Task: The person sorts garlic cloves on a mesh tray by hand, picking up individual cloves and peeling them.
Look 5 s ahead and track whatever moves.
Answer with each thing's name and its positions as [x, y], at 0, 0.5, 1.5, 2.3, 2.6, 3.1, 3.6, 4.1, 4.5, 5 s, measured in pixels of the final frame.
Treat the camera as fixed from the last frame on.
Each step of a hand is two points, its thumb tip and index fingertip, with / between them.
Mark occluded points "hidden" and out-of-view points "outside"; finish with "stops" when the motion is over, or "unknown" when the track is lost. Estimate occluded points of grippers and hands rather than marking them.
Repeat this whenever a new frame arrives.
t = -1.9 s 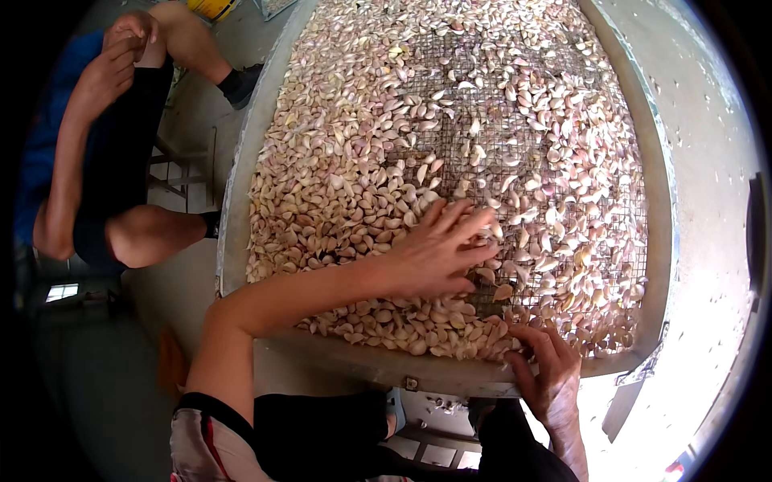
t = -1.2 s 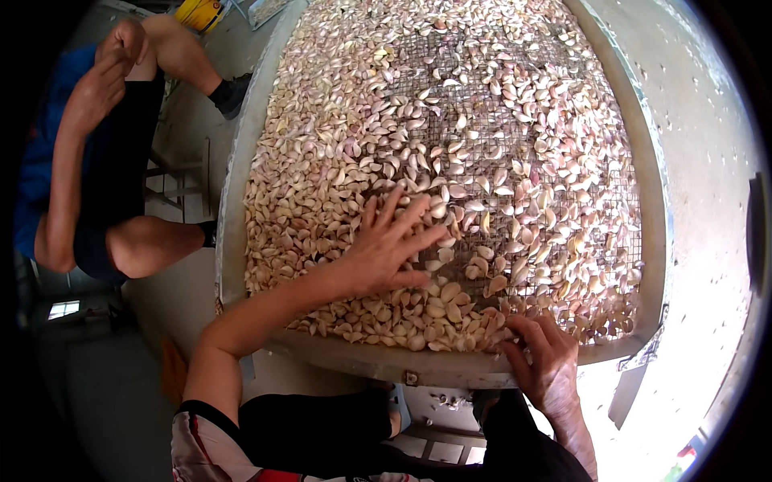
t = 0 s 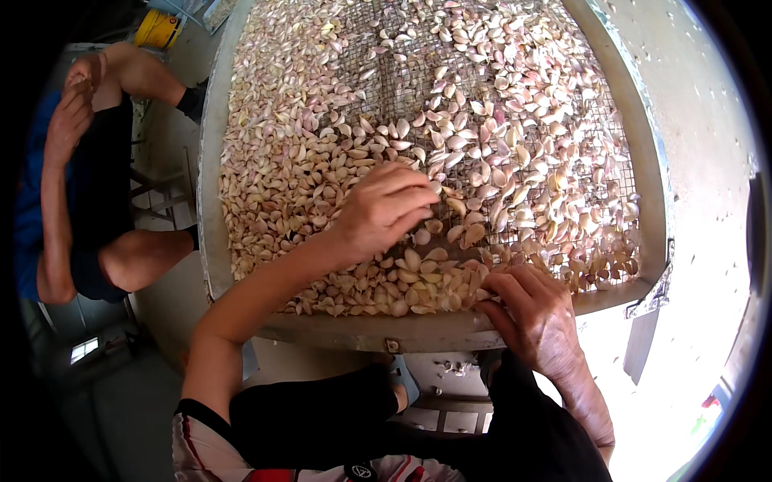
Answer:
white garlic clove: hidden hidden hidden hidden hidden hidden [440, 148] [472, 214] [496, 251] [510, 263]
left hand: [426, 216]/[437, 200] [406, 179]/[401, 181] [327, 156]/[319, 133] [417, 86]/[399, 55] [506, 202]/[514, 144] [383, 179]/[380, 169] [434, 152]/[435, 142] [469, 230]/[469, 213] [485, 262]/[512, 230] [502, 281]/[521, 246]
right hand: [489, 306]/[495, 282] [486, 306]/[496, 290] [489, 304]/[497, 284] [488, 304]/[498, 284] [489, 305]/[499, 286] [487, 304]/[495, 285] [489, 304]/[497, 283] [507, 287]/[502, 266] [502, 269]/[501, 249] [525, 268]/[514, 259]

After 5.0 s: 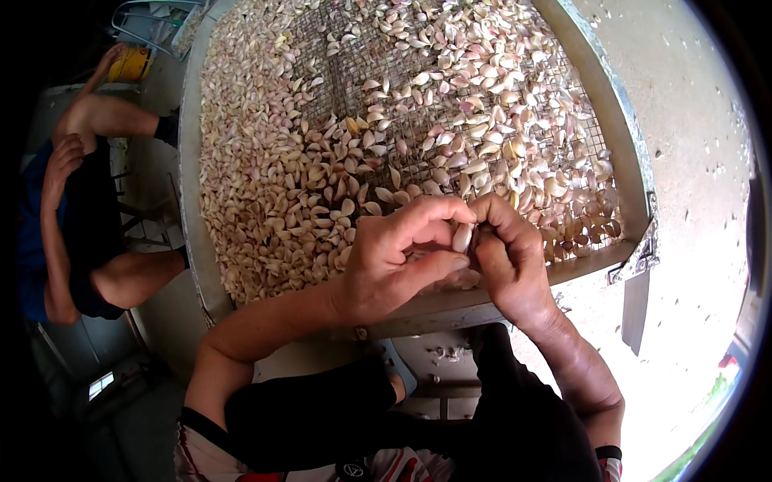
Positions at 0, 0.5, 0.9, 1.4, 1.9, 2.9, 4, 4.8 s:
white garlic clove: [462, 237] [464, 247] [440, 228] [450, 243] [449, 247] [456, 234] [457, 231] hidden
left hand: [455, 256]/[467, 217] [444, 262]/[467, 226] [418, 224]/[415, 213] [432, 244]/[442, 226] [429, 243]/[440, 221] [434, 238]/[441, 221] [441, 242]/[440, 236] [484, 178]/[492, 126]
right hand: [483, 241]/[468, 233] [485, 242]/[472, 238] [450, 247]/[451, 227] [464, 238]/[450, 221] [462, 245]/[457, 229] [475, 220]/[449, 195] [472, 232]/[457, 222] [426, 315]/[437, 297]

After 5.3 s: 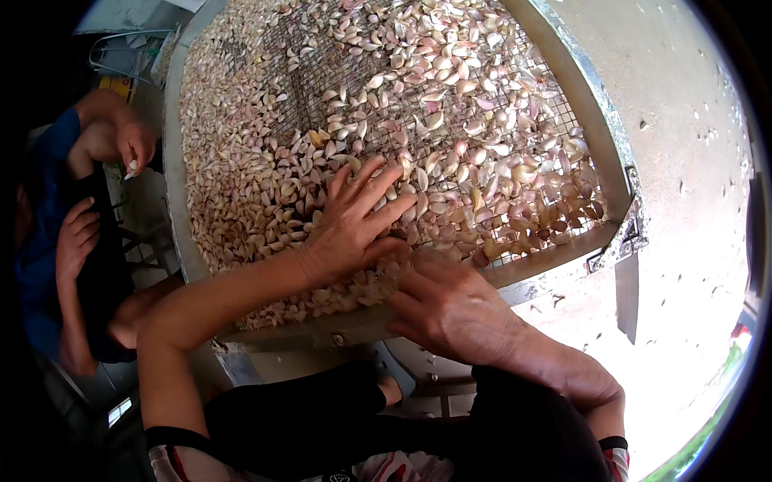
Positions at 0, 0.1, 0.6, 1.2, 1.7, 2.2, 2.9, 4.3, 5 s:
left hand: [397, 236]/[412, 197] [420, 219]/[443, 195] [388, 196]/[396, 181] [465, 156]/[470, 146] [463, 248]/[465, 189] [296, 208]/[280, 169] [393, 274]/[403, 222] [393, 147]/[386, 141] [480, 88]/[460, 44]
right hand: [401, 323]/[413, 307] [403, 325]/[416, 309] [405, 325]/[415, 307] [406, 327]/[412, 307] [403, 339]/[396, 312] [412, 337]/[405, 312] [414, 327]/[411, 305] [410, 334]/[404, 310] [410, 338]/[406, 315]

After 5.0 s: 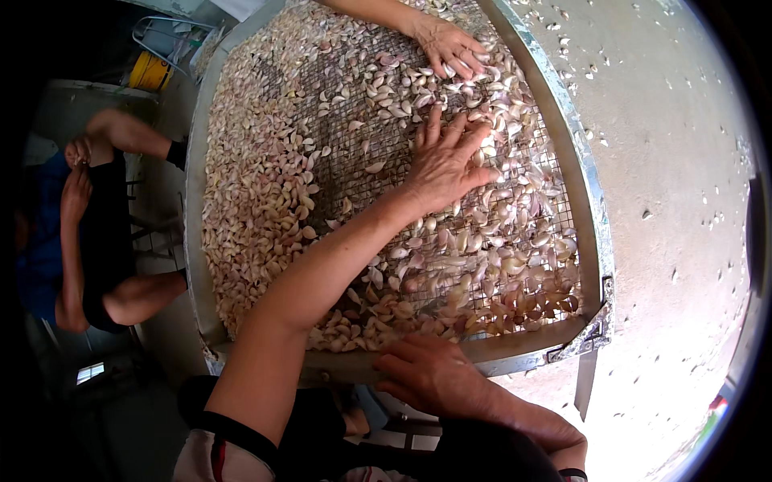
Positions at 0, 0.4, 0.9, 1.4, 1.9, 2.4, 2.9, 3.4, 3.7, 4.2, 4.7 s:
slender white garlic clove: hidden hidden hidden [445, 109] [454, 154] [487, 287] [498, 284] [495, 290] [493, 285] [506, 297] hidden
left hand: [492, 172]/[482, 124] [431, 293]/[440, 249] [476, 165]/[482, 162] [440, 113]/[443, 102] [449, 151]/[457, 149] [479, 288]/[483, 288] [489, 292]/[493, 283] [482, 300]/[482, 286] [477, 294]/[479, 290] [492, 300]/[497, 314] [432, 230]/[462, 250]
right hand: [386, 386]/[386, 367] [384, 386]/[384, 366] [385, 384]/[383, 367] [383, 387]/[383, 368] [414, 360]/[412, 335] [492, 300]/[497, 281] [508, 286]/[503, 277] [501, 300]/[505, 280] [488, 302]/[492, 295] [506, 300]/[503, 306] [447, 335]/[452, 311]

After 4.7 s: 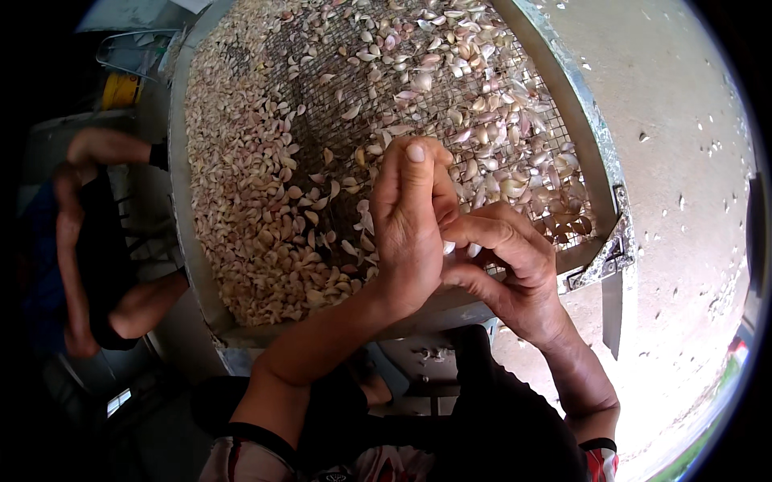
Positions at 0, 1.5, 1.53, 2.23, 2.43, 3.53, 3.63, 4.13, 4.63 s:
small brownish garlic clove: hidden [483, 112] [481, 114] [493, 218] [491, 220] hidden hidden hidden hidden
pale garlic clove: hidden hidden hidden hidden hidden hidden hidden [486, 124] [426, 107]
left hand: [412, 144]/[451, 166] [483, 114]/[488, 109] [481, 115]/[487, 111] [484, 221]/[496, 202] [480, 217]/[492, 200] [438, 95]/[440, 82] [451, 98]/[457, 83] [481, 117]/[491, 117] [421, 104]/[427, 91]
right hand: [452, 268]/[452, 236] [451, 273]/[451, 253] [453, 268]/[454, 250] [494, 226]/[491, 222] [498, 225]/[493, 222] [651, 180]/[651, 164] [660, 183]/[657, 165] [654, 182]/[646, 164] [638, 178]/[628, 162]

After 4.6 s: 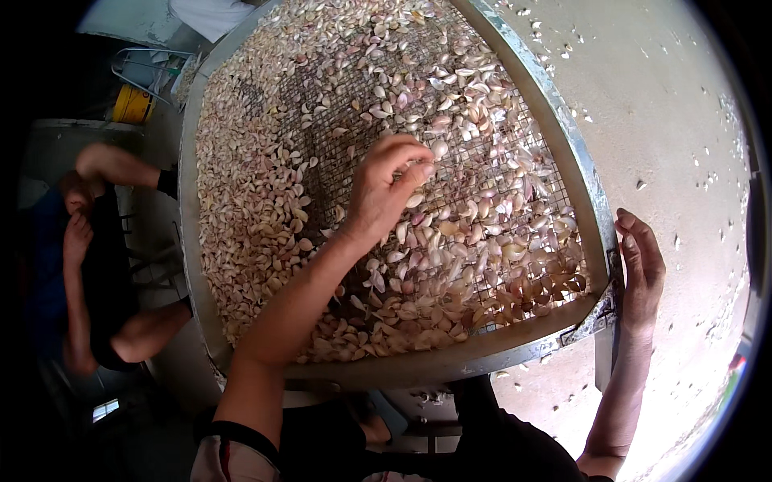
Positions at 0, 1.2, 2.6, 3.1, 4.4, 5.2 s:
pointed white garlic clove: hidden hidden hidden hidden [472, 93] [482, 302]
left hand: [424, 168]/[430, 154] [390, 142]/[393, 142] [394, 127]/[390, 118] [422, 160]/[424, 128] [461, 93]/[468, 85] [473, 316]/[477, 301]
right hand: [628, 233]/[619, 217] [626, 235]/[614, 228] [480, 321]/[482, 313] [479, 327]/[479, 317] [474, 326]/[478, 312] [493, 315]/[491, 287]

